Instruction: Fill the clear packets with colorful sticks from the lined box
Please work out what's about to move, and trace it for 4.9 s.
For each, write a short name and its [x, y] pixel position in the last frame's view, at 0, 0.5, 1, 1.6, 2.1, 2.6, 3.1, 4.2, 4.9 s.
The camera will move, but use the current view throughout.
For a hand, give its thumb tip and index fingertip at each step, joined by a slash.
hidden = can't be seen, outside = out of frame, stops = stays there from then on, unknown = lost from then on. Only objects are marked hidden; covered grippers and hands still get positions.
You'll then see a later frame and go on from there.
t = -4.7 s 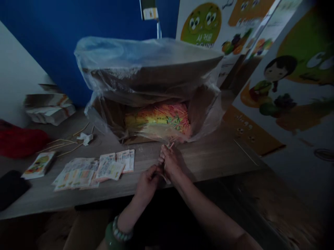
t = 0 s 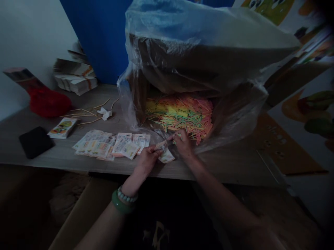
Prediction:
clear printed packet: [165, 152] [168, 148] [169, 147] [181, 128] [181, 129] [145, 155] [89, 146] [90, 140] [90, 140]
clear printed packet: [129, 150] [129, 150] [129, 150] [129, 150] [129, 150] [129, 150] [129, 147] [145, 145] [184, 162]
bunch of colorful sticks: [176, 137] [172, 137] [173, 143] [182, 125] [180, 132] hidden hidden hidden hidden
left hand: [166, 151]/[163, 153] [171, 151]/[161, 155] [174, 150]/[168, 154] [184, 121]/[184, 122] [184, 124]/[184, 122] [153, 147]/[156, 151] [97, 135]/[100, 133] [135, 148]/[134, 144] [182, 164]/[190, 163]
right hand: [174, 135]/[174, 136] [179, 121]/[178, 126] [175, 132]/[176, 136] [185, 111]/[182, 114] [185, 129]/[186, 133] [147, 157]/[146, 153] [129, 151]/[129, 143] [146, 147]/[151, 142] [207, 140]/[203, 137]

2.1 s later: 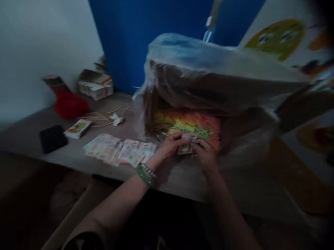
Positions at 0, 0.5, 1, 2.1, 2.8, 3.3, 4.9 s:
clear printed packet: [186, 144] [150, 165] [101, 149] [98, 144] stops
clear printed packet: [135, 157] [135, 157] [133, 155] [149, 155] [186, 178] [183, 175] hidden
left hand: [190, 141]/[190, 138] [157, 159]/[159, 163] [106, 140]/[108, 138] [139, 157]/[139, 153] [184, 180]/[192, 180] [184, 176]/[186, 182] [185, 176]/[187, 181]
right hand: [190, 145]/[191, 148] [149, 168]/[149, 164] [133, 159]/[134, 151] [150, 158]/[155, 153] [211, 157]/[208, 154] [193, 150]/[187, 146] [198, 129]/[200, 132]

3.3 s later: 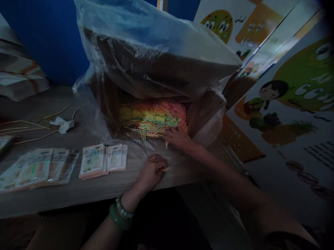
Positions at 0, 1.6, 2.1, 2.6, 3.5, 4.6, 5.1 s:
clear printed packet: [163, 167] hidden hidden hidden [146, 165] [145, 161] [133, 160]
bunch of colorful sticks: hidden hidden hidden [162, 148] [162, 144] [145, 153] [135, 162]
right hand: [168, 140]/[162, 137] [169, 119]/[170, 121] unknown

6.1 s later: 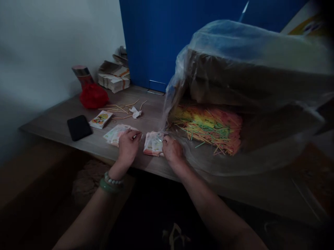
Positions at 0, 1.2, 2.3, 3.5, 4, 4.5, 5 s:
clear printed packet: [156, 143] [182, 154] [205, 148] [194, 159] [192, 163] [192, 160] [201, 160]
bunch of colorful sticks: hidden hidden [215, 144] [208, 148] [210, 148] [215, 150] [218, 147]
left hand: [139, 134]/[141, 134] [189, 154]/[185, 156] [201, 147]/[205, 152] [200, 159]/[195, 154] [196, 158]/[192, 158] [196, 157]/[192, 159] [197, 161]/[187, 165]
right hand: [165, 141]/[162, 143] [198, 123]/[196, 122] [212, 149]/[206, 143] [201, 151]/[200, 146] [205, 150]/[203, 148] [211, 144]/[208, 147] [217, 139]/[213, 142]

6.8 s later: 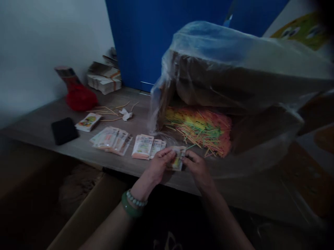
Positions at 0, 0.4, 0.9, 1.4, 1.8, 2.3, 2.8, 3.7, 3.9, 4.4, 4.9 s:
clear printed packet: [176, 158] [139, 150] [104, 138] [108, 136] stops
clear printed packet: [144, 145] [144, 145] [144, 145] [156, 147] [177, 155] [181, 165] [182, 165] [190, 150] [191, 172] [190, 167] [189, 161]
bunch of colorful sticks: [176, 161] [139, 154] [121, 145] [108, 139] stops
bunch of colorful sticks: hidden hidden hidden hidden hidden hidden [208, 120] [200, 145] [198, 148] [197, 151] [196, 150]
left hand: [179, 153]/[179, 153] [144, 141]/[146, 144] [109, 130]/[108, 125] [157, 148]/[154, 143] [179, 159]/[182, 159] [182, 162]/[185, 163] [182, 161]/[185, 162] [190, 154]/[192, 152] [189, 173]/[192, 177] [190, 171]/[194, 172] [187, 164]/[194, 165]
right hand: [180, 157]/[181, 159] [160, 158]/[161, 160] [151, 147]/[152, 139] [161, 146]/[158, 148] [190, 136]/[189, 129] [190, 127]/[188, 126] [205, 122]/[203, 123] [195, 145]/[193, 143] [194, 146]/[194, 148] [197, 145]/[193, 148] [194, 150]/[193, 152]

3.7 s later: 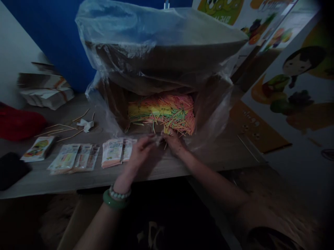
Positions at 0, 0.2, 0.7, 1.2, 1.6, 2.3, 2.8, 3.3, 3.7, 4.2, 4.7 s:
clear printed packet: [154, 141] [164, 160] [163, 155] [158, 151] [152, 148] [152, 147] [154, 145] [157, 147] [145, 148] [143, 156] [144, 155]
bunch of colorful sticks: [166, 132] [165, 135] [163, 139] [162, 138] [162, 138] [162, 138] [161, 140] [163, 139] [165, 138] [161, 142] [162, 143]
left hand: [156, 145]/[158, 142] [163, 161]/[166, 164] [165, 158]/[169, 158] [160, 154]/[166, 152] [153, 149]/[157, 149] [156, 148]/[159, 147] [152, 144]/[156, 145] [160, 149]/[165, 147] [151, 144]/[148, 141] [150, 151]/[149, 150] [152, 151]/[151, 151]
right hand: [162, 134]/[161, 132] [161, 135]/[162, 137] [161, 134]/[161, 137] [160, 139]/[162, 141] [157, 140]/[159, 140] [157, 142]/[156, 136] [157, 143]/[155, 140] [155, 146]/[155, 145] [159, 140]/[160, 139] [157, 143]/[156, 139] [158, 144]/[156, 142]

